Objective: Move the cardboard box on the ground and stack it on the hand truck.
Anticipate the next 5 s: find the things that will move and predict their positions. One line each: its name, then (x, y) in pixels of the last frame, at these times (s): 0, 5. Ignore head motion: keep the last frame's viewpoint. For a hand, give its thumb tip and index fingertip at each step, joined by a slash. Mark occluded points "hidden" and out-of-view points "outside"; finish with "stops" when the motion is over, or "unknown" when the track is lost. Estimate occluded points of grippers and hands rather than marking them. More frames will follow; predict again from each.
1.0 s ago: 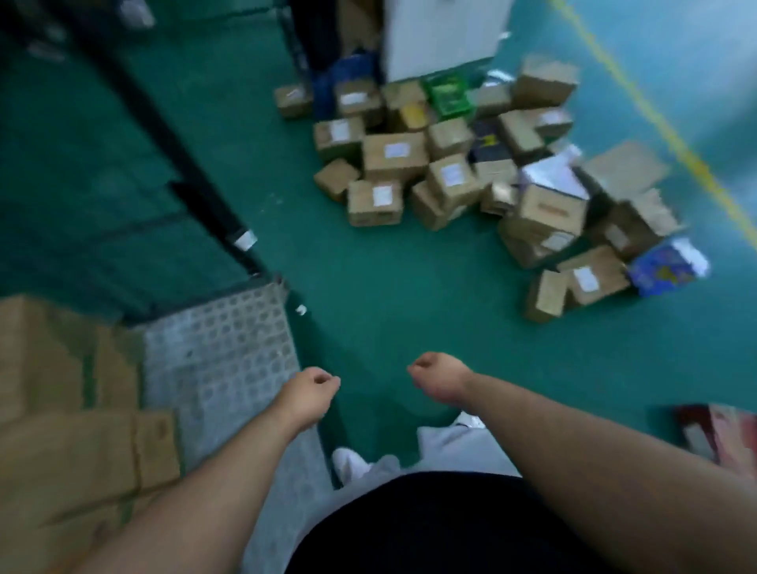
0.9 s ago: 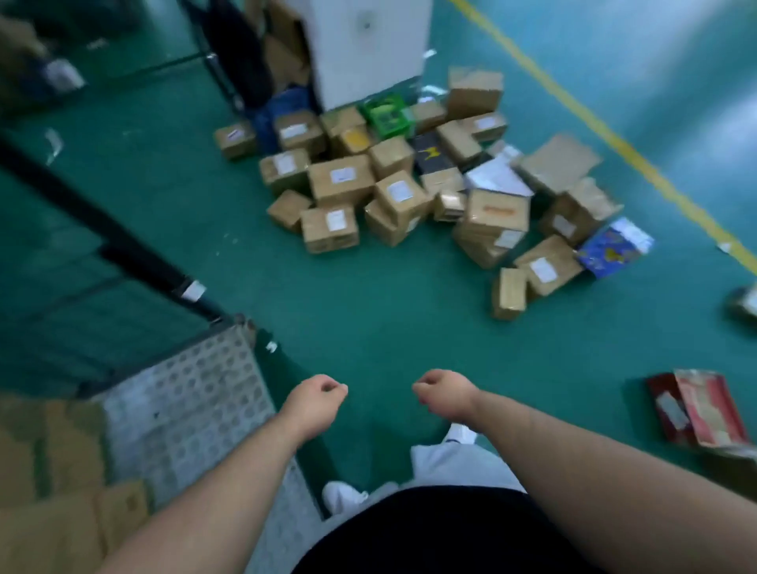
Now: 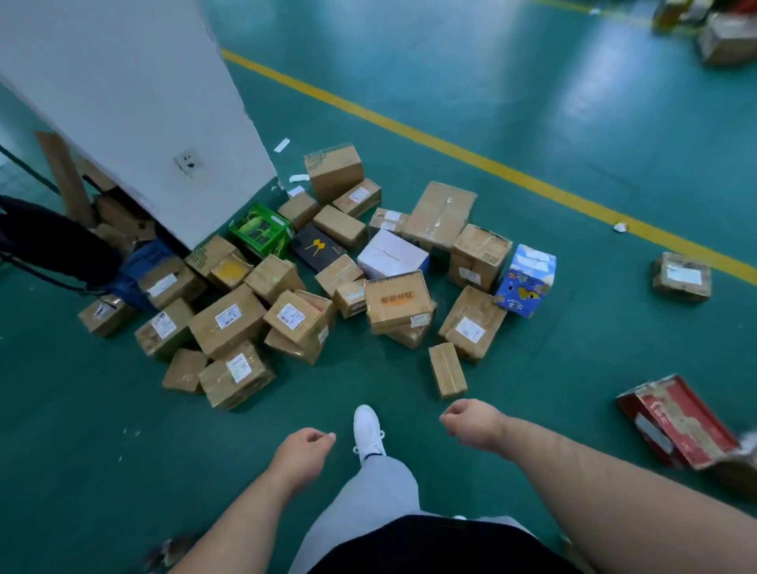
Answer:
cardboard box with red stamp print: (409, 333) outside
right hand: (444, 418)/(444, 423) outside

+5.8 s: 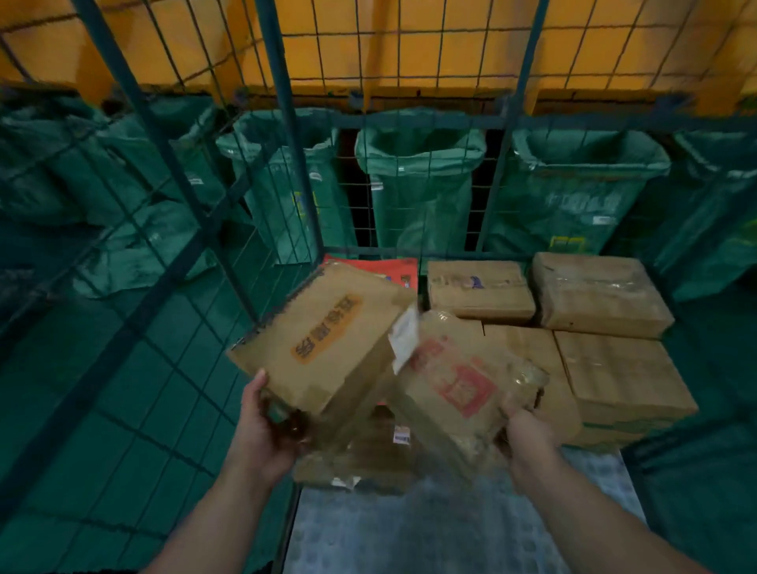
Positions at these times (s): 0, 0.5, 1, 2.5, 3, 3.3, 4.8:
cardboard box with orange logo: (328, 343) (327, 296) (342, 278) (336, 267) stops
cardboard box with red stamp print: (464, 388) (428, 310) (414, 275) (402, 266) stops
left hand: (270, 372)/(301, 378) (314, 297)/(306, 319) (339, 280)/(326, 311) (361, 287)/(355, 300) (380, 449)/(385, 456) (343, 539)/(350, 547) unknown
right hand: (501, 396)/(496, 393) (434, 317)/(435, 316) (411, 284)/(413, 292) (393, 296)/(387, 304) (401, 456)/(396, 459) (391, 548)/(386, 557) unknown

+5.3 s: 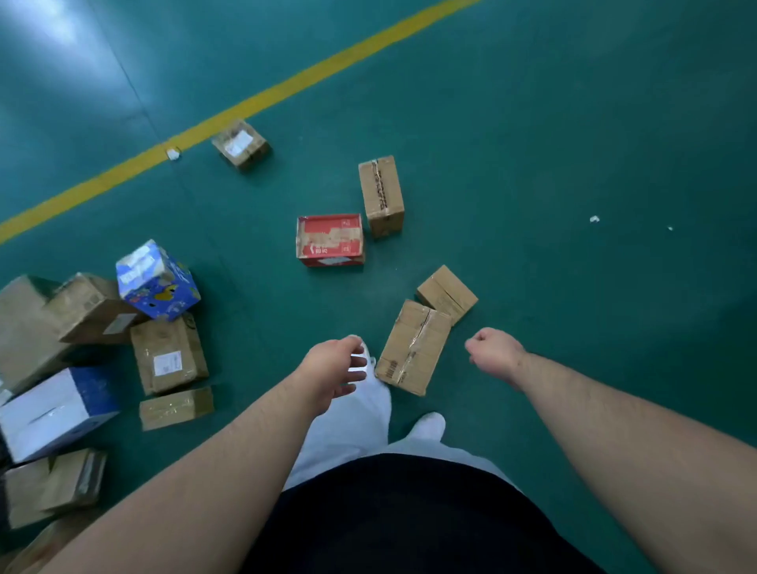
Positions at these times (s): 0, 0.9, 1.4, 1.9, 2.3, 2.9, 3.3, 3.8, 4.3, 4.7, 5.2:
cardboard box with green stripe and white label: (413, 346) (411, 336) (416, 333) (456, 294) (498, 478) outside outside outside outside outside outside
left hand: (358, 342)/(364, 355) (384, 342)/(392, 349) (374, 332)/(382, 345) (389, 295)/(396, 284) (496, 411)/(493, 416) outside outside outside outside unknown
right hand: (472, 343)/(470, 352) (427, 300)/(433, 290) (446, 295)/(457, 312) (509, 342)/(500, 369) outside outside outside outside outside outside outside

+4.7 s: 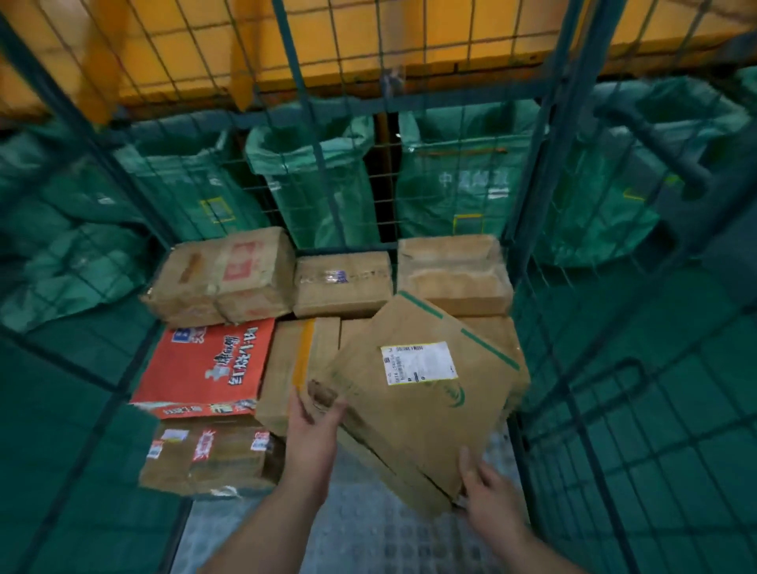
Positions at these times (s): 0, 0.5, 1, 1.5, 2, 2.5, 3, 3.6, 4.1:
cardboard box with green stripe and white label: (416, 393) (301, 384) (146, 365) (157, 343) (163, 353) (163, 353) hidden hidden hidden
left hand: (347, 393)/(303, 385) (237, 389)/(259, 414) (77, 395)/(68, 414) (152, 375)/(165, 376) (166, 417)/(174, 433) outside outside unknown
right hand: (454, 447)/(446, 475) (315, 414)/(312, 434) (140, 407)/(175, 428) (188, 374)/(205, 356) (245, 459)/(245, 466) outside outside unknown

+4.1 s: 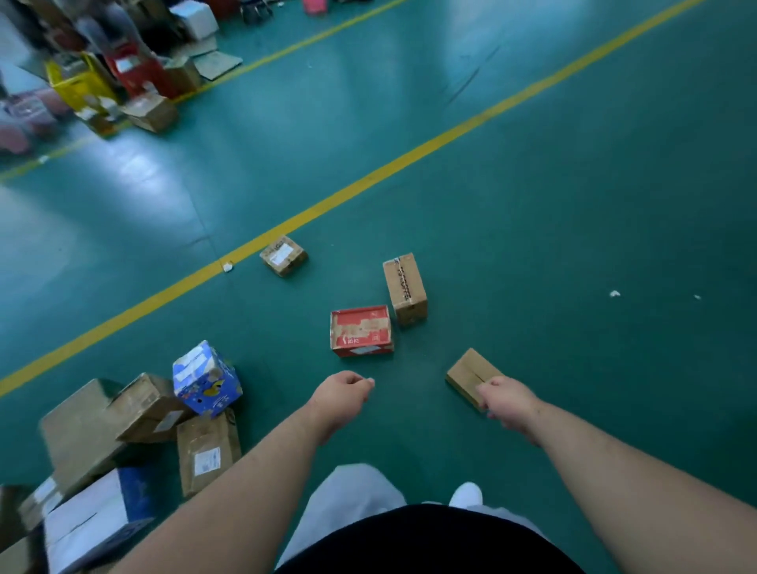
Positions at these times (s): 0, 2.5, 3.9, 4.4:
oblong cardboard box with black-lettered tape: (405, 288) (401, 280) (522, 233) outside
small cardboard box with green print: (473, 376) (461, 303) (555, 407) outside
left hand: (369, 380)/(370, 391) (423, 287)/(400, 274) (506, 252)/(543, 213) outside
right hand: (485, 391)/(484, 401) (433, 279)/(459, 264) (551, 270)/(650, 318) outside

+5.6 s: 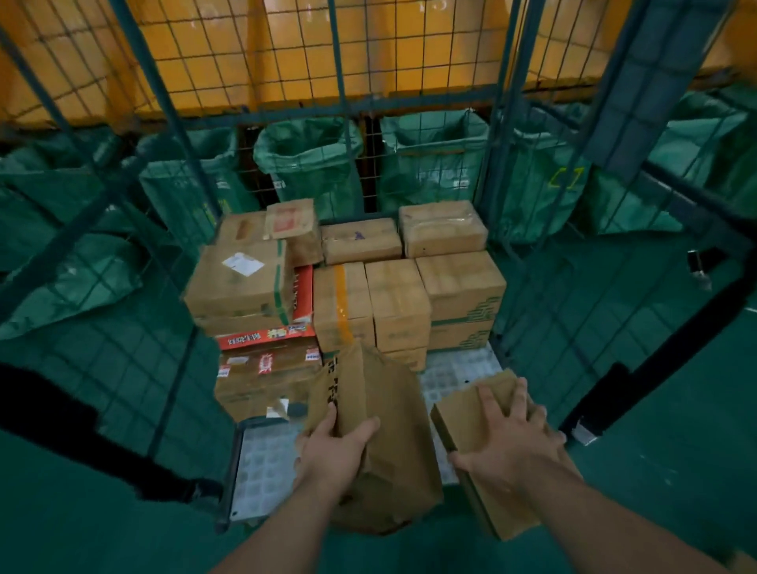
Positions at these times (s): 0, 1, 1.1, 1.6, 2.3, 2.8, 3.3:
oblong cardboard box with black-lettered tape: (373, 436) (334, 272) (327, 263) (315, 257) (316, 266) stops
small cardboard box with green print: (503, 453) (421, 284) (408, 276) (371, 269) (365, 255) stops
left hand: (377, 412)/(331, 399) (311, 257)/(310, 279) (303, 252)/(310, 267) (302, 261)/(320, 290) (305, 275)/(318, 297) (305, 284)/(322, 302) (306, 281)/(317, 304)
right hand: (447, 453)/(483, 379) (390, 277)/(420, 251) (379, 270)/(409, 246) (344, 267)/(371, 244) (360, 250)/(381, 243) (374, 266)/(383, 273) (371, 260)/(382, 271)

